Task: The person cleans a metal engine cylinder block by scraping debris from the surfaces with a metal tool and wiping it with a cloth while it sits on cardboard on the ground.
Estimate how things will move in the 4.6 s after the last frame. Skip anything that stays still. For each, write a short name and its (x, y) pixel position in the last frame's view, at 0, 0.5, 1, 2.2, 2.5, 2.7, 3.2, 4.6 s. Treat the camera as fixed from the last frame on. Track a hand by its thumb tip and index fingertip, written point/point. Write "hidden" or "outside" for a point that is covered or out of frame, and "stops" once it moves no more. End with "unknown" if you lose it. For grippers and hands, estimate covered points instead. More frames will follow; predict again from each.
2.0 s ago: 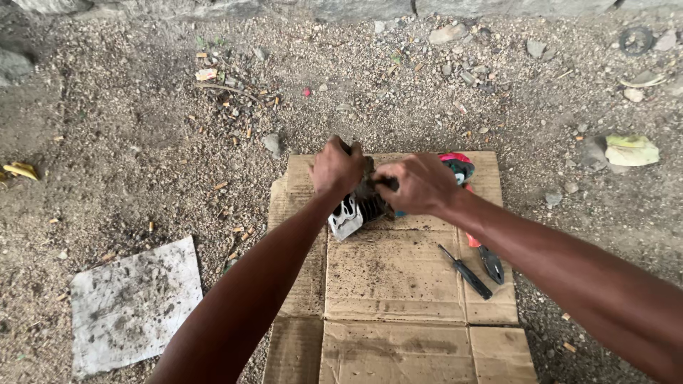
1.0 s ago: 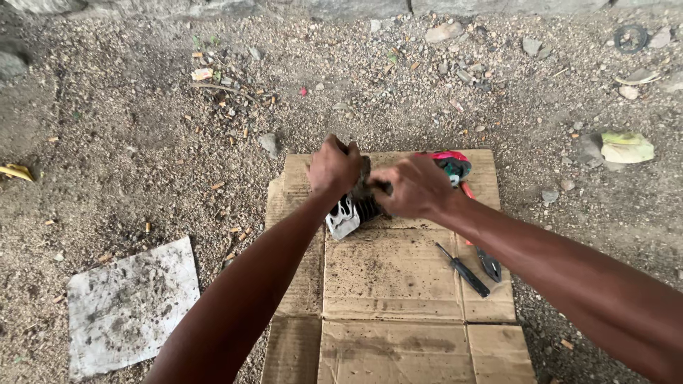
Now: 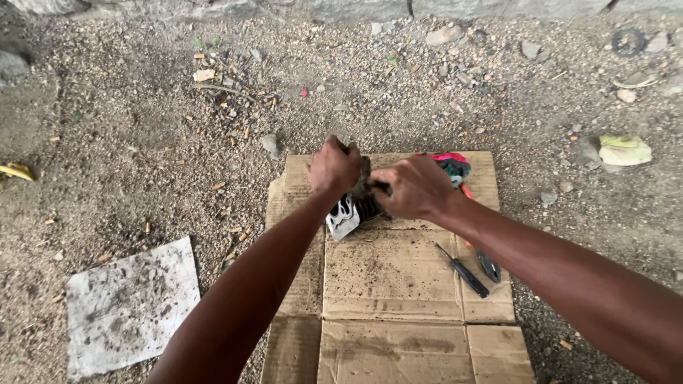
finned metal engine cylinder block: (354, 203) (354, 203) (349, 207) (334, 219) stops
flat metal scraper blade: (382, 187) (387, 190) (388, 183) (344, 182) (345, 181) (345, 179) (346, 183) (358, 181)
left hand: (354, 146)/(341, 150) (351, 148)/(340, 147) (343, 150)/(324, 151) (318, 176)/(316, 177) (319, 177)/(317, 177) (318, 176)/(316, 176) (319, 175)/(317, 179) (326, 174)/(318, 188)
right hand: (372, 188)/(374, 180) (379, 191)/(377, 181) (379, 188)/(379, 175) (358, 181)/(354, 179) (357, 182)/(354, 182) (358, 183)/(353, 181) (349, 188)/(350, 183) (351, 189)/(353, 180)

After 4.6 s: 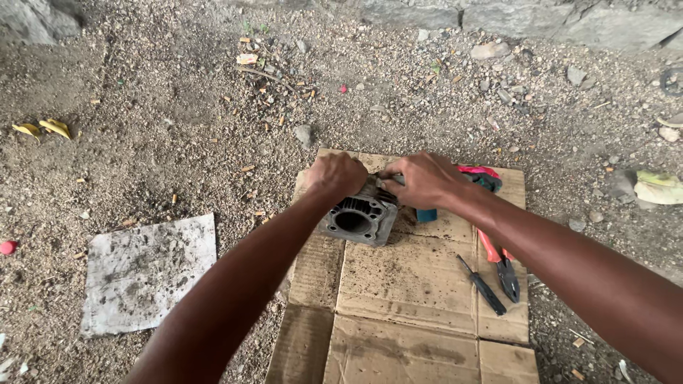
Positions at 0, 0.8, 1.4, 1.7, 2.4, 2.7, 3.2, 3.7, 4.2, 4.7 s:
finned metal engine cylinder block: (363, 211) (384, 204) stops
flat metal scraper blade: (394, 178) (430, 194) (430, 190) (429, 188) (426, 177) (425, 178) (423, 179) (419, 173) hidden hidden
left hand: (357, 168)/(347, 181) (406, 137)/(387, 162) (400, 148)/(390, 160) (404, 146)/(388, 158) (403, 148)/(390, 158) (401, 138)/(390, 156) (393, 118)/(392, 154) (392, 114)/(387, 149) (385, 112)/(385, 152) (388, 117)/(382, 153)
right hand: (387, 185)/(388, 177) (418, 199)/(420, 190) (416, 194)/(418, 192) (414, 190)/(416, 189) (414, 180)/(414, 182) (411, 180)/(413, 185) (408, 177)/(414, 181) (412, 178)/(419, 182) (411, 174)/(418, 182) (407, 175)/(414, 182)

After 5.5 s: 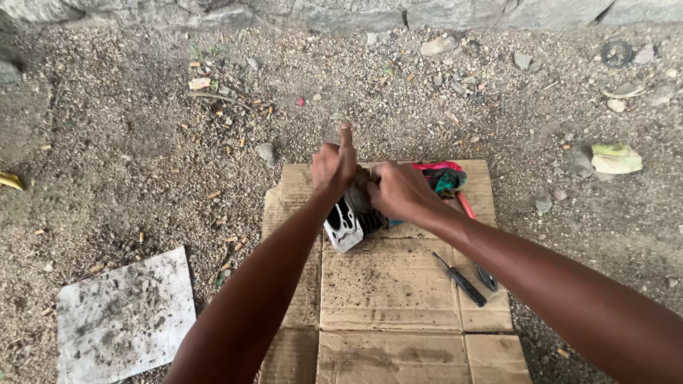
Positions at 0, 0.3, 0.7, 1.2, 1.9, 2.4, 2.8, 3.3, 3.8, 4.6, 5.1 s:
flat metal scraper blade: hidden hidden hidden (422, 192) (389, 152) (393, 165) (399, 172) (399, 158) (400, 165) (397, 167) (391, 162)
left hand: (344, 125)/(341, 160) (343, 126)/(345, 162) (340, 129)/(344, 158) (377, 150)/(379, 167) (353, 148)/(351, 159) (361, 149)/(358, 160) (366, 152)/(359, 158) stops
right hand: (375, 186)/(382, 190) (375, 185)/(379, 188) (366, 184)/(378, 187) (413, 171)/(396, 163) (374, 177)/(377, 175) (373, 194)/(373, 192) (380, 188)/(380, 188) (389, 185)/(383, 182) stops

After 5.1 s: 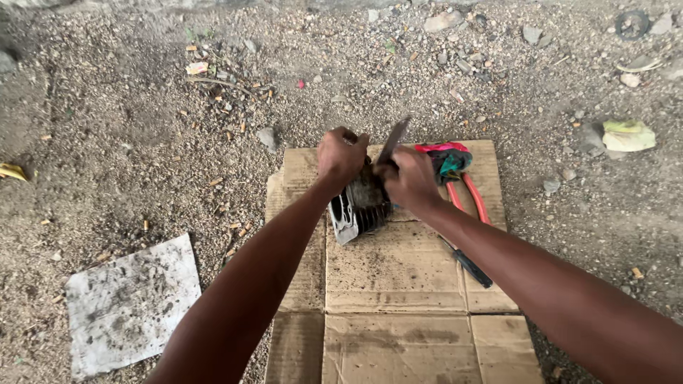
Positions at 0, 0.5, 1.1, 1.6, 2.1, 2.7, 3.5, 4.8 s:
flat metal scraper blade: (392, 143) (404, 155) (394, 137) (396, 151) (395, 152) (392, 150) (398, 142) (398, 138)
left hand: (366, 139)/(358, 143) (365, 137)/(356, 140) (355, 117)/(353, 136) (341, 110)/(351, 134) (343, 109)/(356, 143) (337, 109)/(345, 129) stops
right hand: (389, 172)/(380, 168) (388, 178)/(383, 179) (383, 166)/(376, 163) (384, 169)/(378, 167) (382, 172)/(375, 168) (378, 170)/(374, 173) (369, 172)/(372, 173) (369, 177)/(374, 178)

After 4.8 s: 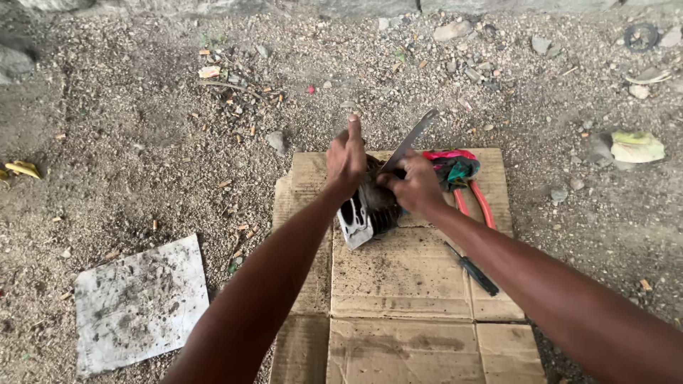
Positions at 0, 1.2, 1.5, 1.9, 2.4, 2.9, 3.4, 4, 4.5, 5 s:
flat metal scraper blade: (408, 143) (416, 220) stops
blue scouring pad: (408, 197) (408, 197) (408, 197) (408, 187) (407, 157) (376, 162) (382, 161) (376, 161) (374, 155) (369, 166)
left hand: (348, 116)/(354, 132) (346, 120)/(357, 140) (351, 118)/(357, 138) (352, 120)/(361, 143) (350, 119)/(361, 140) (350, 114)/(362, 152) (342, 115)/(358, 154) (333, 118)/(349, 153) (331, 122)/(349, 155) (330, 124)/(353, 152)
right hand: (378, 180)/(383, 181) (423, 235)/(424, 208) (414, 193)/(422, 185) (406, 195)/(409, 188) (401, 169)/(398, 158) (379, 163)/(376, 162) (384, 168)/(382, 167) (397, 167)/(379, 159) (387, 168)/(373, 161) (379, 169)/(377, 172)

